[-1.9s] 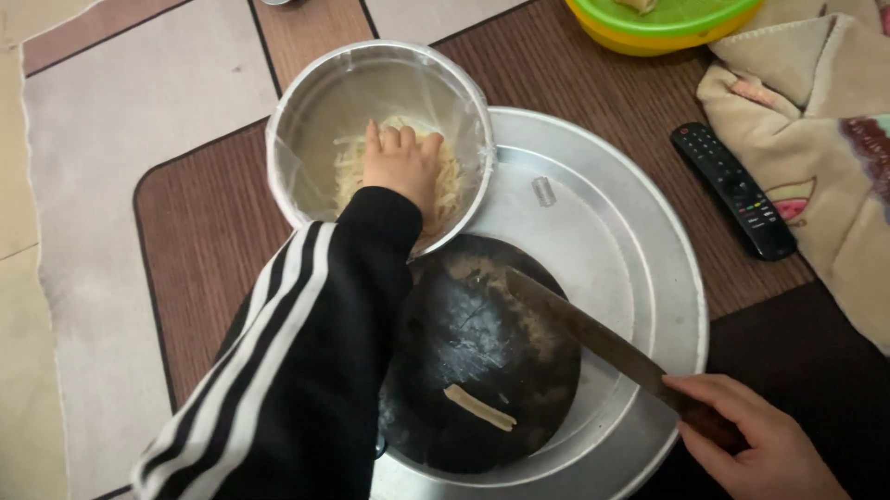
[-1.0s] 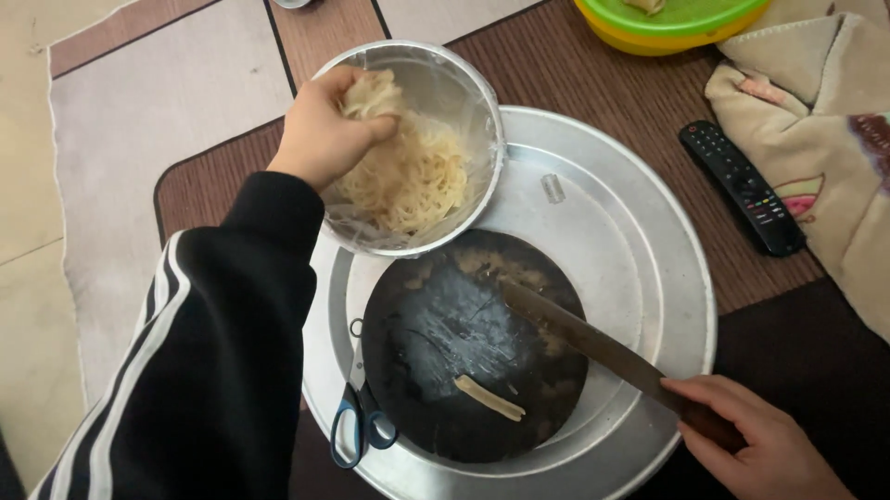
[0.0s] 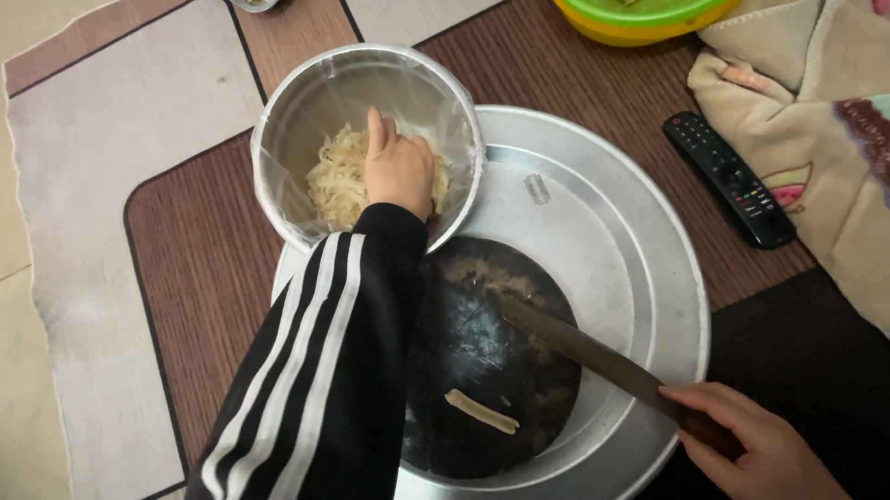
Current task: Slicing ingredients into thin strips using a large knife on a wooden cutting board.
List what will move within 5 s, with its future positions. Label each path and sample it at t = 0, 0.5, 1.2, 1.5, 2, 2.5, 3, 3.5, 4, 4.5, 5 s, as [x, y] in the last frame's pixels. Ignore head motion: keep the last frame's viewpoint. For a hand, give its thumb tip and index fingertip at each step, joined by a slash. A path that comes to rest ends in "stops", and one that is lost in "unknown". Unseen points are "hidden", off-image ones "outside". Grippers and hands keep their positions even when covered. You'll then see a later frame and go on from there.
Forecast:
large kitchen knife: [612, 367] [611, 373] [610, 379] [610, 377] [629, 423] [557, 443] [554, 440] [577, 440] [575, 434] [494, 411] [559, 435]
long pale piece of food: [481, 411] [481, 411] [481, 411] [481, 411] [490, 425] [491, 411] [492, 402] [489, 392] stops
bunch of pale shredded strips: [364, 175] [392, 138] [400, 252] stops
left hand: [419, 153]/[405, 160] [396, 136]/[374, 102] [323, 179]/[327, 160] [449, 354]/[465, 327] [493, 458]/[500, 422] [495, 442]/[501, 409] [492, 459]/[497, 411] [503, 456]/[502, 411] [507, 454]/[498, 407] [504, 453]/[497, 413] [507, 458]/[499, 417]
right hand: [689, 450]/[667, 396] [687, 455]/[665, 402] [689, 460]/[665, 405] [688, 459]/[664, 403] [650, 468]/[618, 413] outside/[599, 455] outside/[618, 462] outside/[647, 458] [692, 497]/[642, 443] [575, 455]/[542, 405] outside/[625, 441]

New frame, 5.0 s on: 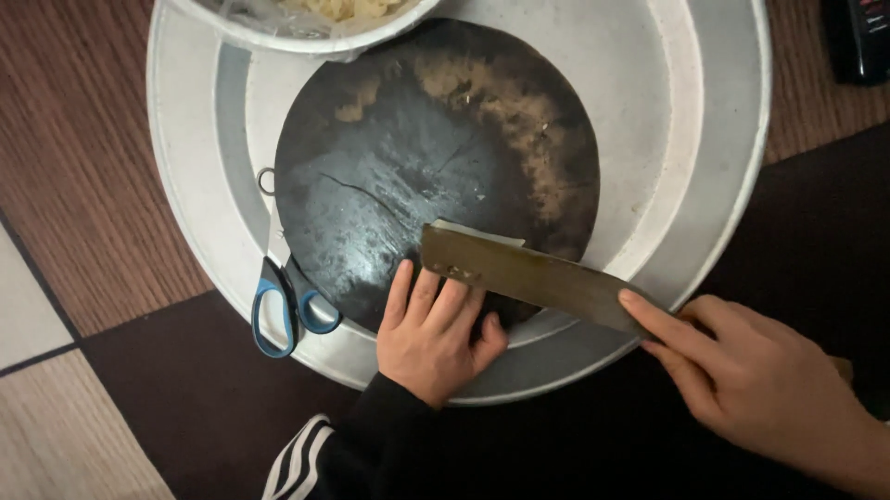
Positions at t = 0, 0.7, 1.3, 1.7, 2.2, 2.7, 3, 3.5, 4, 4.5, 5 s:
large kitchen knife: [549, 282] [539, 283] [541, 285] [476, 262] [616, 275] [547, 285] [541, 306] [529, 295] [484, 271] [491, 264] [566, 287]
long pale piece of food: [478, 233] [478, 239] [488, 245] [480, 241] [508, 268] [463, 283] [449, 239] [444, 225] [451, 220] [446, 210] [481, 216]
left hand: [488, 312]/[483, 268] [490, 318]/[484, 271] [493, 321]/[483, 272] [490, 317]/[484, 273] [488, 297]/[509, 252] [457, 325]/[470, 297] [461, 335]/[466, 291] [465, 330]/[467, 292] [462, 326]/[467, 290] [465, 328]/[468, 288] [465, 322]/[471, 275]
right hand: [666, 358]/[632, 297] [658, 358]/[623, 299] [666, 356]/[625, 298] [570, 316]/[538, 267] [676, 349]/[643, 300] [648, 378]/[622, 312] [637, 395]/[613, 335] [619, 385]/[598, 323] [570, 349]/[553, 293] [572, 342]/[557, 286] [650, 365]/[637, 310]

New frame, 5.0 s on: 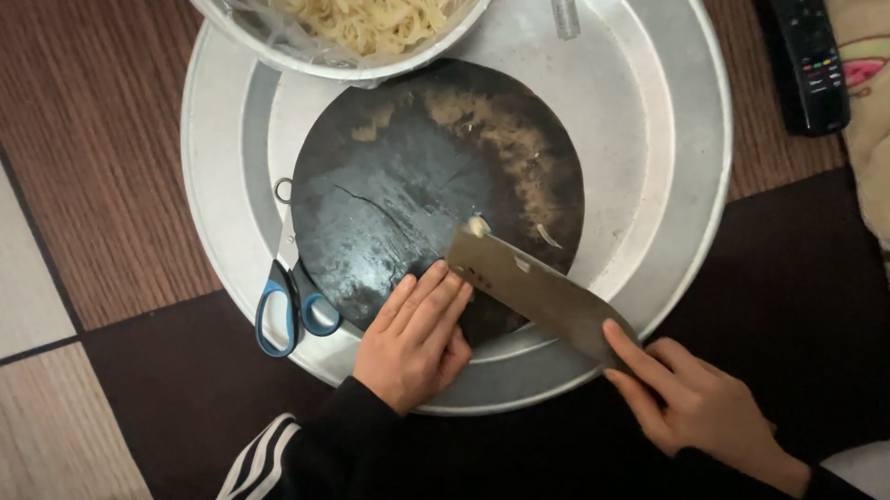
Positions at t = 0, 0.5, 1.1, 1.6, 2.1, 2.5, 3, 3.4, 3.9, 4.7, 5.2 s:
large kitchen knife: [549, 300] [457, 249] [514, 265] [553, 301] [462, 234] [519, 288] [552, 300] [517, 282] [499, 268] [482, 266] [506, 264]
long pale piece of food: [477, 228] [481, 242] [485, 260] [484, 252] [484, 244] [483, 238] [486, 232] [486, 235] stops
left hand: [455, 325]/[465, 281] [452, 328]/[466, 284] [468, 326]/[482, 285] [481, 315]/[482, 266] [482, 315]/[483, 260] [491, 313]/[482, 269] [504, 330]/[485, 274] [494, 328]/[489, 279] [495, 335]/[485, 277] [493, 333]/[488, 278] [496, 333]/[487, 268]
right hand: [622, 376]/[612, 324] [525, 322]/[513, 272] [602, 335]/[567, 304] [617, 399]/[609, 336] [544, 315]/[529, 264] [604, 393]/[589, 341] [633, 402]/[617, 341] [594, 376]/[578, 316] [584, 353]/[564, 299] [569, 342]/[548, 289] [597, 350]/[578, 296]

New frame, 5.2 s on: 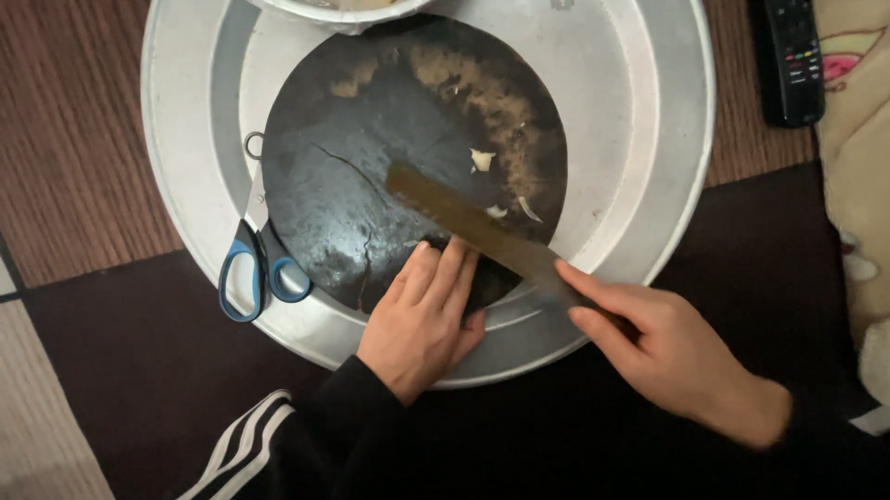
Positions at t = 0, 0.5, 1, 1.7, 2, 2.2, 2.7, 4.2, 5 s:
large kitchen knife: [489, 239] [506, 260] [435, 224] [510, 268] [458, 237] [433, 221] [509, 275] [496, 263] [472, 249]
right hand: [578, 326]/[561, 273] [590, 349]/[571, 291] [526, 302]/[508, 252] [594, 357]/[574, 299] [542, 317]/[527, 264] [521, 299]/[506, 249] [594, 369]/[574, 310] [581, 351]/[561, 294] [556, 333]/[539, 280]

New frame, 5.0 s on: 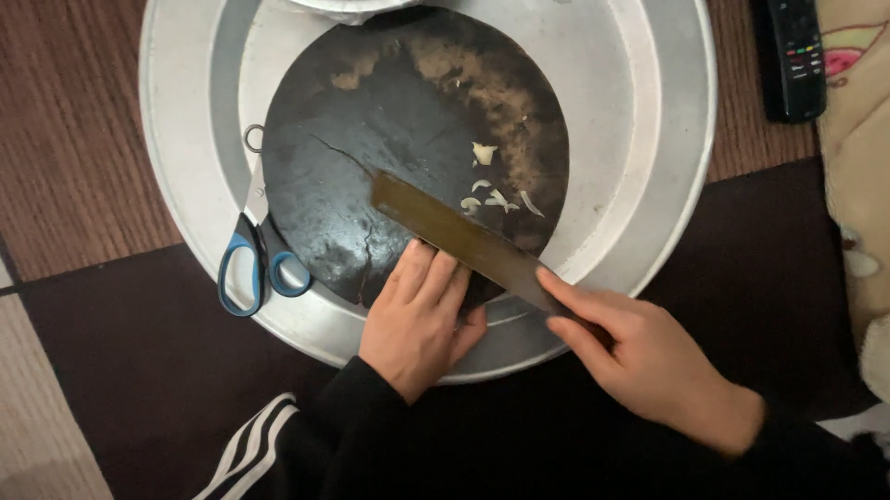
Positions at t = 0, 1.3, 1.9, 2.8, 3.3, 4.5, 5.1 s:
large kitchen knife: [476, 247] [427, 223] [508, 273] [470, 246] [500, 267] [495, 273] [433, 235]
right hand: [559, 332]/[543, 278] [520, 299]/[502, 250] [595, 363]/[575, 306] [560, 321]/[539, 269] [587, 353]/[569, 299] [587, 358]/[567, 305] [527, 309]/[507, 258]

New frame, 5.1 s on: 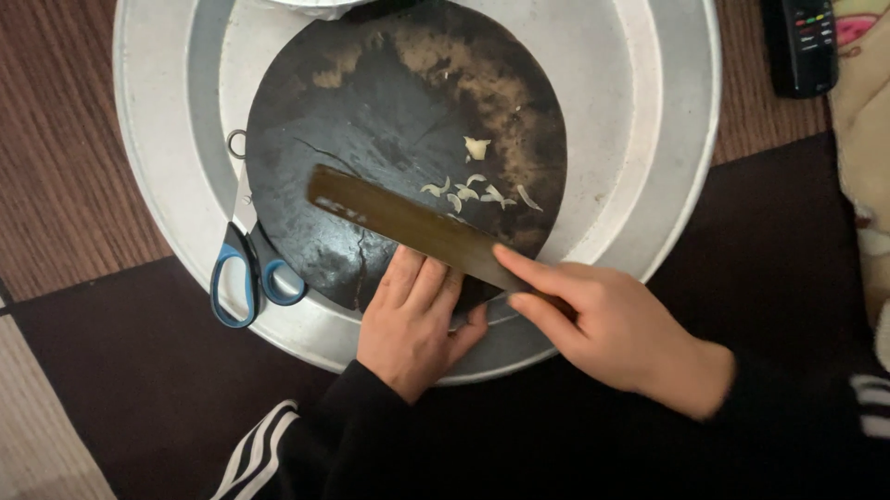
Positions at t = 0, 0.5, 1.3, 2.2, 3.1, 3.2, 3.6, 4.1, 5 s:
large kitchen knife: [424, 232] [476, 253] [495, 270] [484, 267] [410, 235] [413, 236] [498, 273] [506, 282] [442, 249]
right hand: [522, 305]/[501, 254] [572, 332]/[549, 279] [586, 356]/[563, 298] [579, 357]/[559, 298] [510, 306]/[487, 254] [513, 307]/[487, 255] [587, 359]/[569, 301] [599, 374]/[578, 315] [540, 322]/[517, 268]

